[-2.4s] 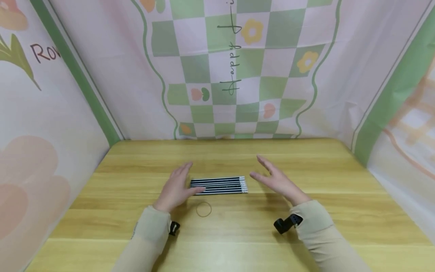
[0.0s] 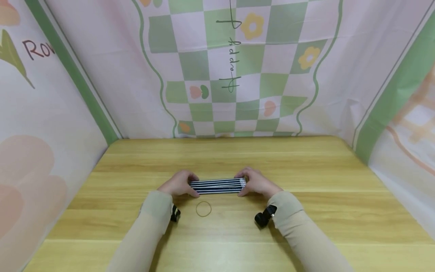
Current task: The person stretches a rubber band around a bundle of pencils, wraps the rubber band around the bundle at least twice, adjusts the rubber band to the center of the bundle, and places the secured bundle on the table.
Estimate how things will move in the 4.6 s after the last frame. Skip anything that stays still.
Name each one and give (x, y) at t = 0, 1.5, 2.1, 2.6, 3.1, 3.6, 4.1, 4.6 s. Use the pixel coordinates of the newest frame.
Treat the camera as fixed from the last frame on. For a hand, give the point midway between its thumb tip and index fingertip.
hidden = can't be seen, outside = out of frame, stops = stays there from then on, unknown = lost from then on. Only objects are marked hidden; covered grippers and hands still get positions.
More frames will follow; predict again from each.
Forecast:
bundle of dark striped pencils: (217, 186) (217, 188) (217, 186) (217, 186) (222, 182) (228, 178) (234, 179) (236, 181)
left hand: (209, 188) (208, 191) (209, 193) (209, 193) (214, 187) (223, 177) (232, 177) (235, 179)
right hand: (245, 187) (245, 189) (245, 190) (245, 190) (247, 185) (253, 178) stops

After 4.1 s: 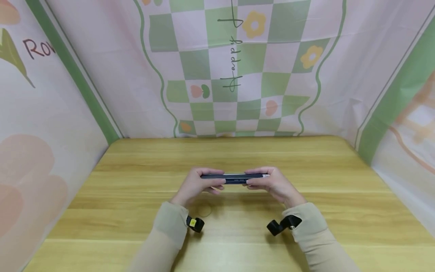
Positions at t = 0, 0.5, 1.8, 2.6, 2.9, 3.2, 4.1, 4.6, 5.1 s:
bundle of dark striped pencils: (235, 179) (237, 181) (239, 180) (242, 180) stops
thin tan rubber band: (204, 209) (204, 209) (204, 209) (205, 209) (205, 210) (206, 210) (206, 190) (206, 188) (207, 174)
left hand: (233, 177) (236, 179) (225, 180) (216, 203) (217, 205) (217, 203) (220, 184) (214, 178) (220, 169)
right hand: (255, 178) (257, 180) (261, 179) (263, 179) stops

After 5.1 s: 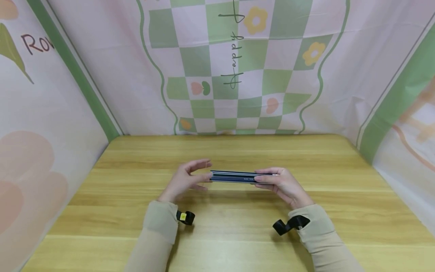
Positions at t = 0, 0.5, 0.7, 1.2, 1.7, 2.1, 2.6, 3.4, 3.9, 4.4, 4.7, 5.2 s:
bundle of dark striped pencils: (243, 178) (241, 179) (239, 179) (239, 173) (237, 172) (235, 174) (237, 172) (240, 169) (247, 169) (251, 172) stops
thin tan rubber band: (207, 172) (218, 175) (221, 176) (224, 173) (227, 177) (223, 174) (225, 169) (228, 164) (230, 164) (233, 171) (237, 174) (237, 174)
left hand: (220, 167) (233, 173) (236, 176) (238, 178) (243, 186) (239, 188) (232, 181) (227, 170) (234, 171) (241, 174) (243, 175) (243, 176)
right hand: (266, 176) (263, 178) (262, 178) (262, 172) (259, 171) (256, 174) (256, 175) (260, 172) (265, 170) (273, 170) stops

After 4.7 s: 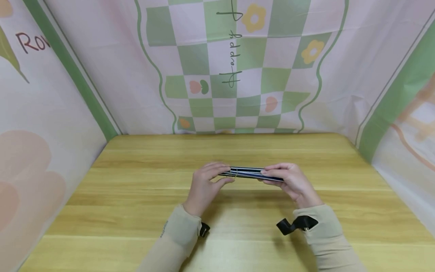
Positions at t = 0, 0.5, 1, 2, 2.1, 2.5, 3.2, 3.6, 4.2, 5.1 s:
bundle of dark striped pencils: (251, 173) (250, 174) (249, 175) (246, 180) (245, 180) (243, 178) (242, 175) (240, 179) (237, 182) (235, 182)
thin tan rubber band: (235, 173) (236, 174) (235, 175) (232, 180) (232, 180) (230, 177) (227, 175) (225, 180) (226, 182) (229, 183)
left hand: (242, 175) (242, 175) (242, 177) (247, 182) (246, 181) (240, 180) (238, 178) (239, 181) (241, 184) (245, 184)
right hand: (274, 171) (274, 171) (274, 172) (265, 175) (265, 175) (265, 174) (268, 173) (261, 177) (257, 180) (255, 180)

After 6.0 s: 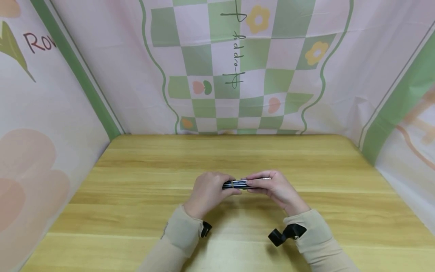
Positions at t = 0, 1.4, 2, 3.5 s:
left hand: (247, 188) (231, 176) (230, 181) unknown
right hand: (256, 181) (267, 178) (267, 179) unknown

